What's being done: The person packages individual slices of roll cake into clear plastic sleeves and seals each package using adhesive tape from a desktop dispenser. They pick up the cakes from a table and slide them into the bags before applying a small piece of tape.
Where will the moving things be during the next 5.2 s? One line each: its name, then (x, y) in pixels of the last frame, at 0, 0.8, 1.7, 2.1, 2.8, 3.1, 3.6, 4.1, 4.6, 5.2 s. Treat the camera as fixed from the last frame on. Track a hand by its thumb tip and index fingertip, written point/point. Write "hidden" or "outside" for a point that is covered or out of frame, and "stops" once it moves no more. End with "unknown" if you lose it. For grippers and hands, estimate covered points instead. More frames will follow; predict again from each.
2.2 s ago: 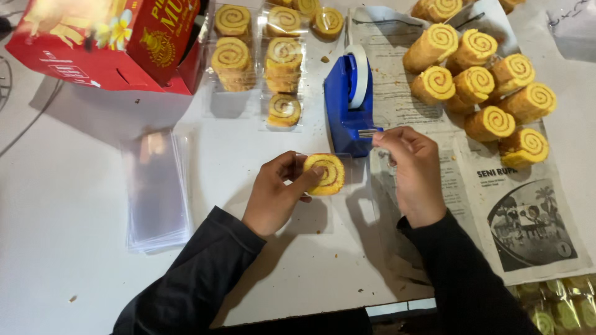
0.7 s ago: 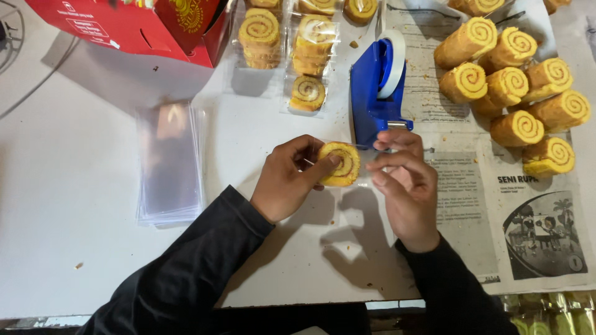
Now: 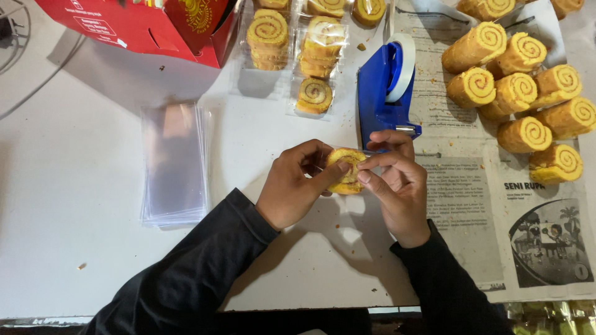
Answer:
roll cake slice in clear sleeve: (346, 171) (345, 169) (343, 192) (342, 190) (343, 189) (343, 187) (342, 184) (342, 188) (327, 157) (320, 96)
left hand: (347, 165)/(340, 163) (359, 190)/(346, 164) (347, 201)/(345, 182) (343, 199)/(342, 181) (344, 195)/(342, 174) (344, 194)/(342, 174) (346, 194)/(344, 173) (344, 195)/(343, 175) (329, 166)/(319, 153) (302, 127)/(282, 106)
right hand: (362, 173)/(363, 169) (354, 178)/(359, 170) (371, 188)/(357, 182) (383, 177)/(369, 164) (376, 161)/(368, 155) (359, 168)/(357, 171) (355, 164)/(356, 169) (357, 172)/(358, 162) (313, 196)/(333, 130) (310, 124)/(322, 78)

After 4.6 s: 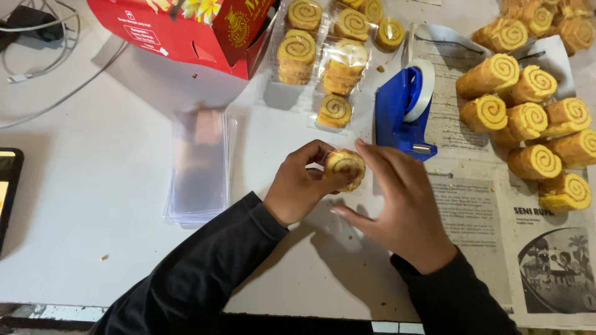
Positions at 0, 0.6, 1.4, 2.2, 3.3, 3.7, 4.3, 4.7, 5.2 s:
roll cake slice in clear sleeve: (345, 169) (341, 112) (326, 113) (335, 107) stops
clear plastic sleeve: hidden hidden hidden (193, 166) (285, 207) (465, 268) (499, 261) (488, 252) (486, 249)
left hand: (350, 177)/(341, 164) (329, 139)/(307, 119) (201, 125)/(200, 117) (156, 141)/(159, 149) (266, 165)/(249, 168) (468, 219)/(450, 222) (524, 230)/(511, 233) (513, 221)/(499, 225) (514, 220)/(497, 223)
right hand: (334, 205)/(358, 143) (333, 137)/(347, 95) (332, 142)/(324, 114) (318, 189)/(311, 179) (324, 198)/(309, 163) (495, 231)/(481, 220) outside (570, 142)/outside (574, 145)/outside

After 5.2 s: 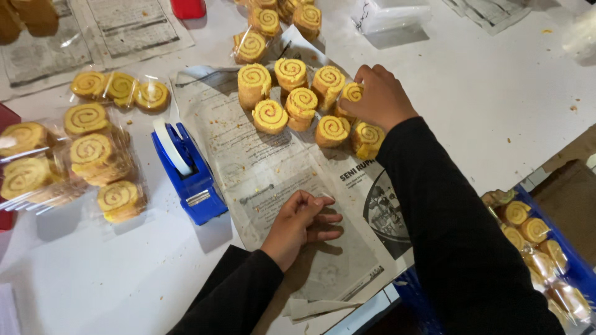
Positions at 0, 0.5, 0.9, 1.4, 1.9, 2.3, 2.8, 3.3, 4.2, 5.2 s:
yellow roll cake slice: (353, 94) (347, 119) (289, 228) (151, 297) (90, 282) (112, 296) (100, 290) (105, 286) (94, 292) (95, 287)
clear plastic sleeve: (317, 237) (307, 234) (281, 241) (163, 306) (106, 299) (127, 304) (105, 297) (106, 294) (100, 291) (101, 286)
left hand: (321, 199)/(316, 208) (310, 194)/(307, 200) (275, 217)/(284, 204) (142, 281)/(167, 248) (87, 283)/(96, 250) (107, 297)/(124, 260) (91, 291)/(109, 252) (97, 288)/(115, 254) (92, 289)/(111, 256) (92, 288)/(111, 257)
right hand: (337, 107)/(358, 86) (333, 130)/(339, 106) (278, 253)/(266, 217) (151, 319)/(115, 287) (123, 262)/(123, 226) (131, 259)/(130, 228) (107, 326)/(89, 255) (110, 317)/(95, 255) (105, 295)/(101, 286) (110, 305)/(95, 282)

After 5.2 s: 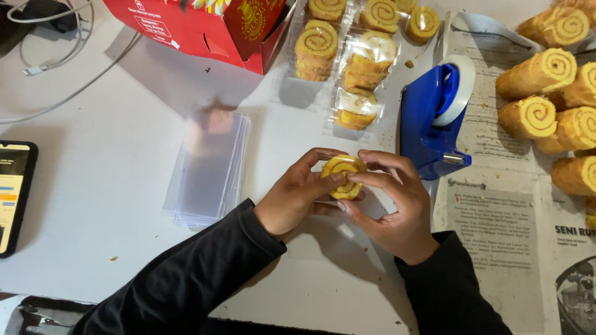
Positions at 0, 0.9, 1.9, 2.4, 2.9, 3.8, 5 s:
yellow roll cake slice: (344, 177) (341, 174) (338, 174) (344, 177) (348, 174) (348, 180) (349, 189)
clear plastic sleeve: (344, 179) (339, 175) (336, 175) (343, 177) (348, 174) (348, 180) (352, 191)
left hand: (343, 177)/(349, 157) (339, 173)/(344, 156) (341, 176)/(342, 159) (339, 177)/(346, 155) (346, 191)/(352, 154) (347, 179)/(352, 158) (344, 178)/(341, 173)
right hand: (341, 199)/(351, 174) (342, 195)/(349, 180) (348, 191)/(347, 185) (351, 183)/(365, 181) (362, 181)/(375, 147) (360, 181)/(363, 161) (453, 128)/(451, 134)

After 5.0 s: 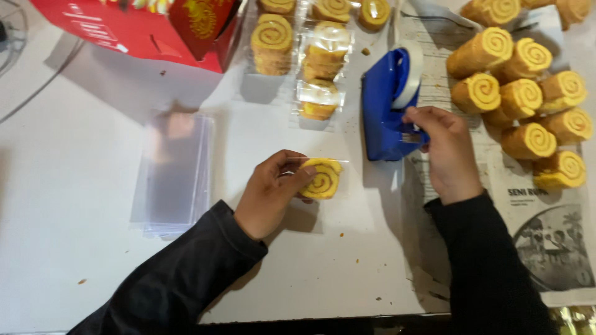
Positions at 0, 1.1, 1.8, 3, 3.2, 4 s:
right hand: (410, 110)/(409, 115) (408, 150)/(412, 162) (370, 181)/(363, 175) (324, 183)/(333, 171) (323, 182)/(332, 167) (324, 184)/(331, 160)

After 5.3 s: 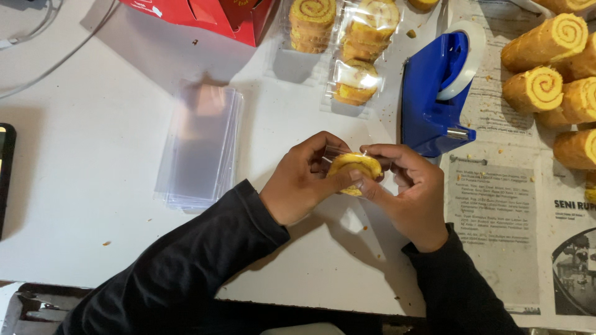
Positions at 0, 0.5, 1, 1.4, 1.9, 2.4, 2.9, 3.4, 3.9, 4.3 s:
yellow roll cake slice: (355, 174) (353, 175) (366, 182) (364, 185) (356, 170) (352, 166) (362, 158) (361, 73) (365, 74) (376, 70)
clear plastic sleeve: (355, 172) (353, 174) (366, 182) (364, 185) (356, 170) (352, 166) (362, 158) (361, 73) (365, 74) (376, 70)
left hand: (356, 173)/(351, 156) (357, 174)/(350, 161) (366, 187)/(364, 170) (369, 195)/(373, 177) (359, 172)/(353, 154) (357, 169)/(342, 148) (353, 161)/(342, 144) (355, 69)/(338, 63) (357, 67)/(334, 61) (366, 150)/(355, 150)
right hand: (351, 181)/(366, 150) (353, 185)/(371, 138) (389, 157)/(379, 163) (377, 172)/(374, 176) (366, 178)/(369, 156) (365, 168)/(362, 155) (378, 159)/(372, 148) (395, 151)/(366, 164) (399, 152)/(368, 166) (382, 159)/(369, 176)

